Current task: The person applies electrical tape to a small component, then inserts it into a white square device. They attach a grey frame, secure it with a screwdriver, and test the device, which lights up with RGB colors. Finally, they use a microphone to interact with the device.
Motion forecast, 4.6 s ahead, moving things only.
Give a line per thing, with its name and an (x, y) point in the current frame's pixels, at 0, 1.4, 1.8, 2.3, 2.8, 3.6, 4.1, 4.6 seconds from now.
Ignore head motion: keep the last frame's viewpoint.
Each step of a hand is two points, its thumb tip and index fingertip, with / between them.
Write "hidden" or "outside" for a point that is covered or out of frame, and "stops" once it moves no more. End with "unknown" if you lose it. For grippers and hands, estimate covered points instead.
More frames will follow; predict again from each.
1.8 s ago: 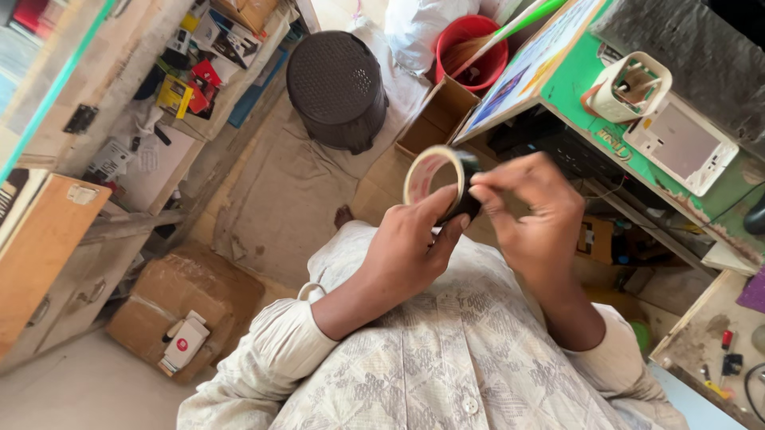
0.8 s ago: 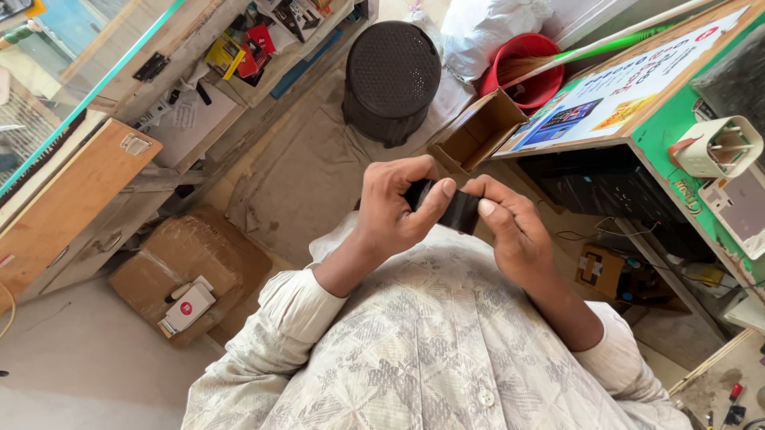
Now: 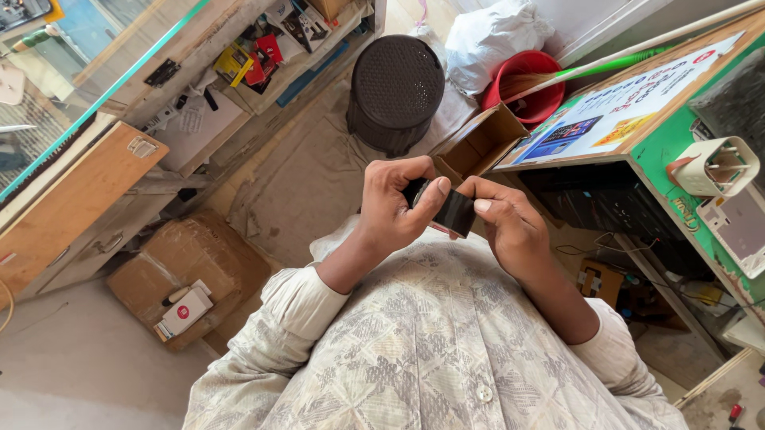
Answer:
roll of black tape: (433, 203) (460, 234) (455, 233) (451, 227) (451, 222) (466, 208) (493, 199) (492, 197)
left hand: (444, 180)/(419, 196) (458, 185)/(459, 203) (455, 183)/(453, 205) (452, 176)/(430, 201) (452, 174)/(432, 200) (480, 201)/(462, 169) (512, 204)/(510, 153) (511, 211)/(511, 166)
right hand: (482, 203)/(452, 210) (500, 234)/(506, 222) (497, 231)/(500, 222) (486, 226)/(489, 206) (483, 219)/(492, 213) (497, 181)/(508, 177) (544, 179)/(552, 185) (631, 173)/(639, 174)

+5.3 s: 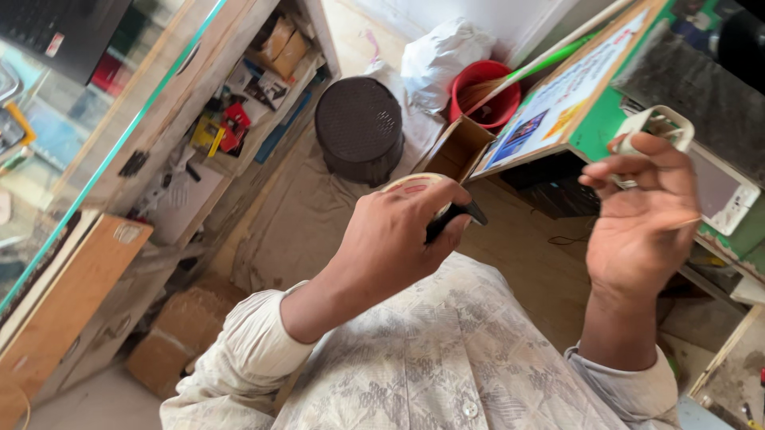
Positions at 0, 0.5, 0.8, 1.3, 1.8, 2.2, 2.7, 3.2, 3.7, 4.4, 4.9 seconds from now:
roll of black tape: (424, 203) (429, 238) (412, 224) (399, 241) (397, 239) (502, 400) (556, 405) (613, 410) (570, 194) (562, 110) (586, 118)
left hand: (462, 223)/(456, 210) (447, 244)/(460, 233) (431, 223)/(440, 214) (422, 249)/(427, 234) (433, 271)/(429, 242) (503, 361)/(519, 335) unknown
right hand: (644, 214)/(631, 151) (507, 180)/(457, 187) (473, 191)/(412, 222) (442, 227)/(431, 205) (583, 252)/(611, 220) (683, 303)/(726, 293) (711, 356)/(749, 355) (721, 345)/(749, 346) (726, 356)/(744, 361) (696, 329)/(708, 332) (694, 322)/(709, 323)

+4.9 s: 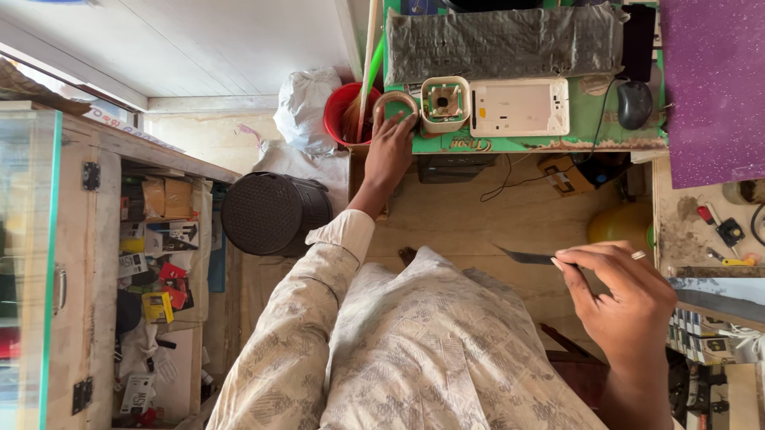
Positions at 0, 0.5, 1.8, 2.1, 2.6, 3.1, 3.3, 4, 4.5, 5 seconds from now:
piece of black tape: (528, 256) (473, 250) (270, 285) (288, 275) (323, 285) (316, 293) (314, 293) (324, 294) (331, 312) (342, 301)
left hand: (415, 129)/(417, 106) (433, 216)/(431, 189) (276, 283)/(286, 268) (278, 282)/(284, 268) (302, 295)/(306, 279) (299, 299)/(304, 274) (298, 304)/(288, 261) (314, 289)/(329, 278) (321, 300)/(331, 288) (333, 304)/(332, 279)
right hand: (561, 258)/(567, 255) (493, 245)/(496, 238) (305, 325)/(251, 326) (307, 336)/(316, 259) (345, 274)/(340, 255) (331, 282)/(328, 270) (327, 279)/(325, 268) (322, 304)/(332, 291) (346, 312)/(331, 323) (370, 310)/(363, 260)

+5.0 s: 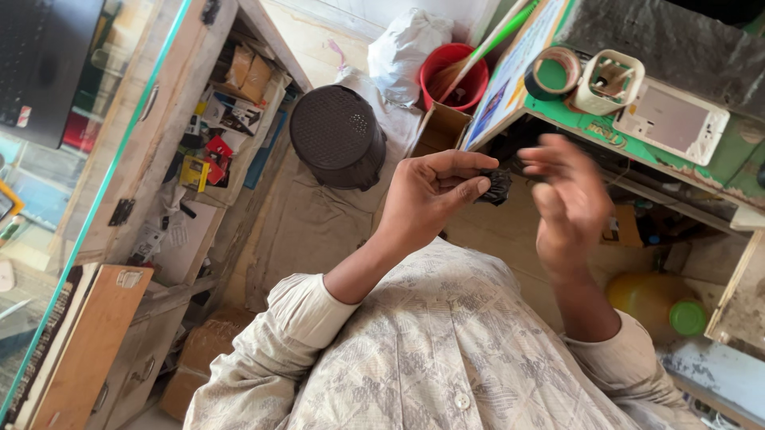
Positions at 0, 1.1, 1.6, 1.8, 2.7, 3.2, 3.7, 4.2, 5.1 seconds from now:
piece of black tape: (495, 186) (629, 157) (699, 130) (702, 127) (707, 113) (675, 98) (646, 80) (635, 76) (642, 81)
white square device housing: (610, 82) (610, 82) (600, 86) (593, 90) (595, 100) (605, 101) (611, 97) stops
small round black component: hidden hidden hidden hidden hidden (609, 100) (613, 93) (617, 94) (639, 85)
left hand: (487, 185)/(494, 163) (633, 135)/(632, 101) (597, 84)/(594, 80) (593, 85)/(584, 86) (604, 92)/(598, 90) (602, 101)/(604, 95) (608, 93)/(607, 86) (608, 95)/(610, 86) (636, 81)/(635, 74)
right hand: (543, 194)/(546, 152) (643, 160)/(649, 153) (712, 136)/(717, 125) (714, 133)/(720, 124) (715, 116)/(719, 109) (684, 101)/(683, 98) (654, 79)/(655, 73) (640, 75)/(642, 63) (640, 80)/(634, 74)

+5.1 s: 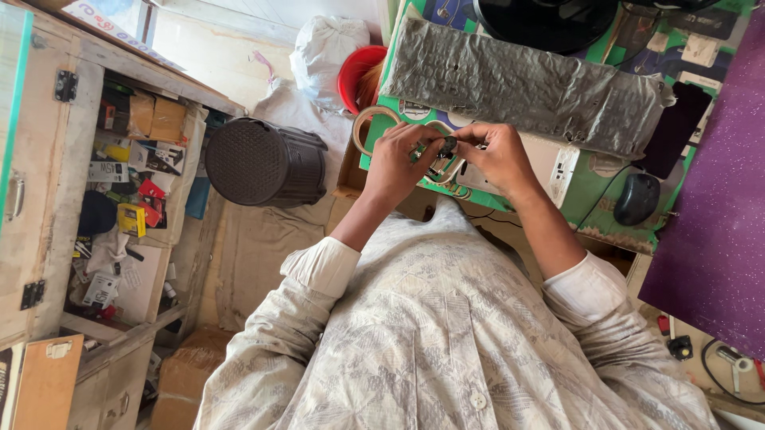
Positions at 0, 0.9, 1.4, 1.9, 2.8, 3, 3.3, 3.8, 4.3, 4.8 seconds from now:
left hand: (441, 144)/(439, 136) (441, 143)/(442, 121) (441, 157)/(444, 136) (447, 159)/(445, 135) (434, 154)/(435, 136) (433, 158)/(435, 136) (429, 161)/(433, 133) (433, 158)/(434, 135) (429, 152)/(431, 130) (419, 151)/(422, 142)

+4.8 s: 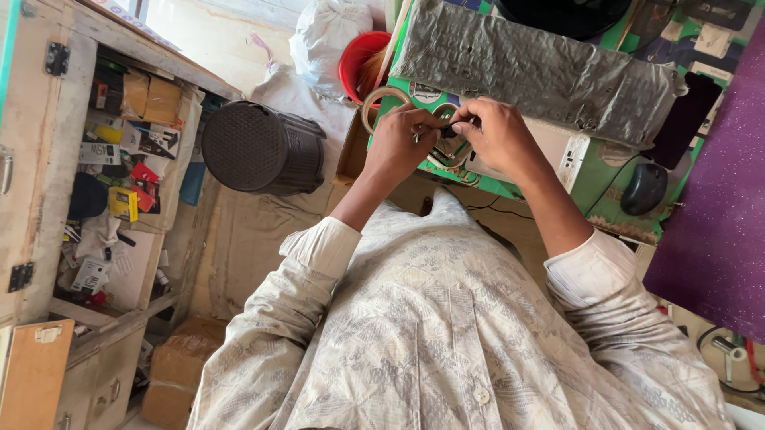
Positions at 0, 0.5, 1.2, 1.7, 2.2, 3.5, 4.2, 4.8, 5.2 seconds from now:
left hand: (435, 133)/(438, 123) (427, 131)/(428, 112) (437, 136)/(430, 109) (441, 128)/(436, 106) (439, 130)/(436, 106) (438, 136)/(433, 105) (439, 135)/(435, 102) (433, 153)/(429, 98) (436, 151)/(429, 94)
right hand: (455, 127)/(458, 119) (458, 128)/(460, 122) (459, 128)/(453, 129) (462, 134)/(452, 126) (467, 145)/(452, 130) (462, 153)/(451, 142) (465, 147)/(451, 130) (462, 171)/(457, 158) (456, 173)/(457, 157)

